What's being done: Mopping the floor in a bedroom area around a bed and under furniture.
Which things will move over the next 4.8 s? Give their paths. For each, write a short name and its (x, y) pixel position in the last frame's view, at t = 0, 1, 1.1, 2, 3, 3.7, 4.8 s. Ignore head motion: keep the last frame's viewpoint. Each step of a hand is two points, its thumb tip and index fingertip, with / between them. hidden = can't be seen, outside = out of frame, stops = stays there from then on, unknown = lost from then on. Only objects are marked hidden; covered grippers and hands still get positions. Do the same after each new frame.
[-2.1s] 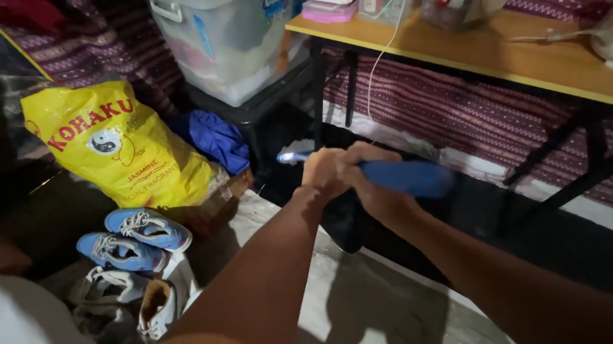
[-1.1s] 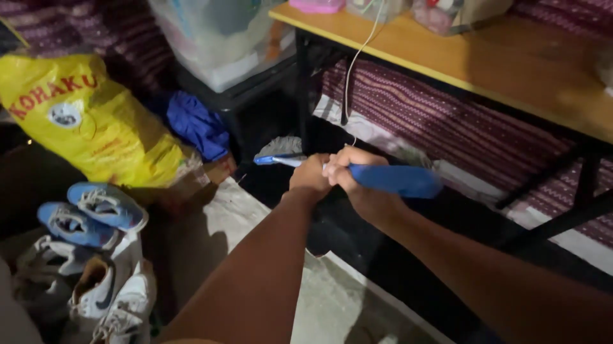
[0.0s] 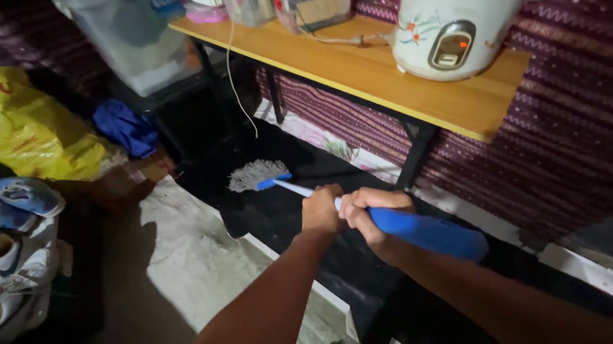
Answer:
blue and white string mop: (306, 193) (284, 146) (295, 154) (338, 175) (316, 138) (390, 219) (373, 199)
left hand: (348, 207)/(342, 197) (315, 164)/(308, 155) (325, 173)/(320, 165) (368, 196)/(363, 190) (346, 163)/(347, 159) (441, 218)/(428, 208) (408, 177)/(395, 186)
right hand: (350, 206)/(357, 220) (295, 152)/(301, 157) (311, 160)/(315, 162) (360, 203)/(365, 209) (341, 155)/(344, 155) (511, 202)/(498, 214) (448, 185)/(444, 192)

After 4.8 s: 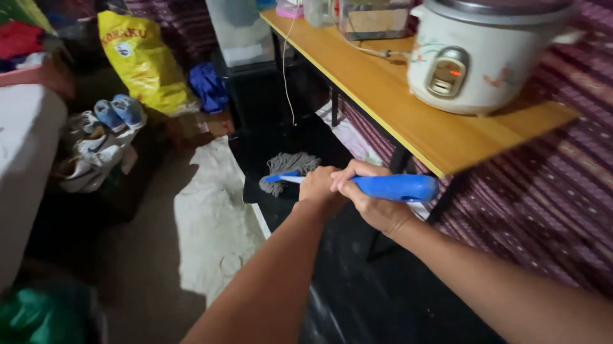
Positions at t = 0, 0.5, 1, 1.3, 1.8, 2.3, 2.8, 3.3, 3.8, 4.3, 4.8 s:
blue and white string mop: (299, 180) (350, 272) (273, 201) (259, 169) (316, 221) outside (403, 286) (358, 241) outside outside (401, 335)
left hand: (350, 181)/(342, 187) (420, 259)/(405, 245) (323, 204)/(320, 200) (290, 178)/(289, 170) (349, 234)/(344, 221) (492, 340)/(472, 324) (437, 293)/(426, 277) (382, 252)/(373, 243) outside outside (427, 330)/(411, 307)
right hand: (341, 181)/(339, 186) (473, 257)/(462, 263) (324, 201)/(323, 207) (281, 176)/(281, 180) (362, 250)/(358, 251) outside (483, 326)/(475, 329) (416, 279)/(416, 285) outside outside outside

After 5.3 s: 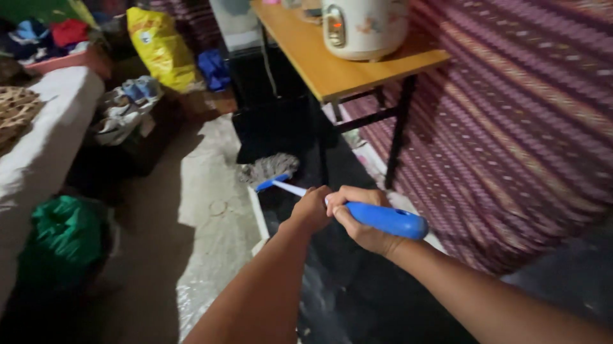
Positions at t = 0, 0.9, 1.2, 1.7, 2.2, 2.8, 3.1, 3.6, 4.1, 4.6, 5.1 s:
blue and white string mop: (300, 192) (333, 207) (338, 180) (310, 143) (323, 181) (420, 270) (441, 295) (441, 311) (479, 340) outside (578, 317)
left hand: (338, 209)/(332, 198) (372, 212)/(365, 211) (338, 178)/(337, 172) (337, 170)/(341, 162) (376, 194)/(367, 194) (459, 253)/(452, 242) (477, 268)/(458, 258) (487, 294)/(467, 280) (501, 314)/(490, 299) outside (608, 294)/(601, 281)
right hand: (337, 207)/(333, 211) (378, 217)/(375, 222) (324, 165)/(327, 169) (327, 150)/(327, 153) (373, 192)/(371, 195) outside/(611, 313) outside outside outside unknown

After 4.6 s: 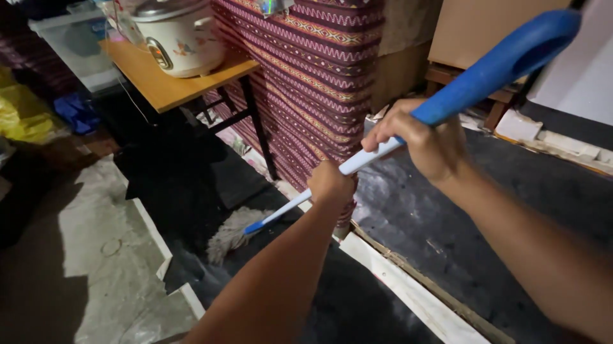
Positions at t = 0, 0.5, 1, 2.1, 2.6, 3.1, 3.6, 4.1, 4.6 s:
blue and white string mop: (305, 196) (281, 184) (228, 150) (258, 161) (232, 160) (211, 130) (214, 137) (225, 152) (223, 153)
left hand: (354, 176)/(342, 173) (323, 179)/(322, 173) (263, 165)/(264, 162) (304, 169)/(300, 167) (266, 182)/(263, 179) (241, 146)/(240, 142) (245, 159)/(243, 150) (252, 166)/(253, 155) (247, 161)/(249, 155)
right hand: (391, 119)/(384, 141) (338, 146)/(331, 155) (252, 136)/(253, 142) (305, 144)/(302, 151) (256, 163)/(256, 164) (223, 129)/(222, 131) (228, 147)/(225, 143) (253, 154)/(247, 152) (252, 147)/(255, 159)

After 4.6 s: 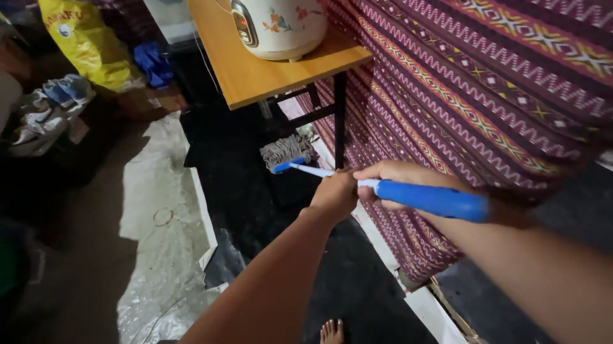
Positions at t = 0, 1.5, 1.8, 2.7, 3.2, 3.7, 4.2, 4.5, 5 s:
blue and white string mop: (324, 174) (323, 168) (317, 170) (326, 158) (316, 166) (325, 144) (314, 144) (322, 175) (352, 235)
left hand: (353, 189)/(355, 180) (356, 168)/(356, 174) (353, 177)/(349, 179) (360, 160)/(353, 161) (346, 162)/(340, 175) (345, 169)/(343, 169) (340, 160)/(344, 170) (348, 197)/(352, 191) (395, 260)/(396, 253)
right hand: (368, 177)/(370, 197) (354, 181)/(359, 189) (349, 177)/(353, 183) (358, 181)/(362, 184) (345, 186)/(343, 193) (322, 186)/(321, 195) (323, 179)/(324, 189) (369, 199)/(372, 214) (409, 268)/(418, 279)

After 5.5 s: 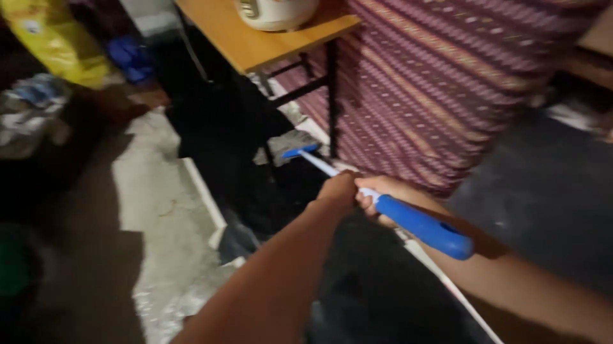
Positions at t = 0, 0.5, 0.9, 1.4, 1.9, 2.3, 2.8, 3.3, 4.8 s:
blue and white string mop: (330, 171) (313, 187) (351, 260) (353, 221) (339, 146) (376, 145) (432, 212) (345, 250) (306, 241)
left hand: (359, 197)/(359, 189) (343, 225)/(346, 197) (404, 306)/(401, 289) (402, 255)/(398, 243) (375, 161)/(371, 158) (424, 155)/(413, 154) (483, 195)/(463, 192) (386, 239)/(372, 242) (348, 228)/(332, 230)
right hand: (360, 183)/(360, 191) (355, 197)/(353, 206) (412, 311)/(420, 329) (410, 243)/(408, 255) (386, 160)/(389, 173) (441, 132)/(445, 145) (540, 183)/(554, 188) (416, 248)/(434, 256) (381, 214)/(375, 232)

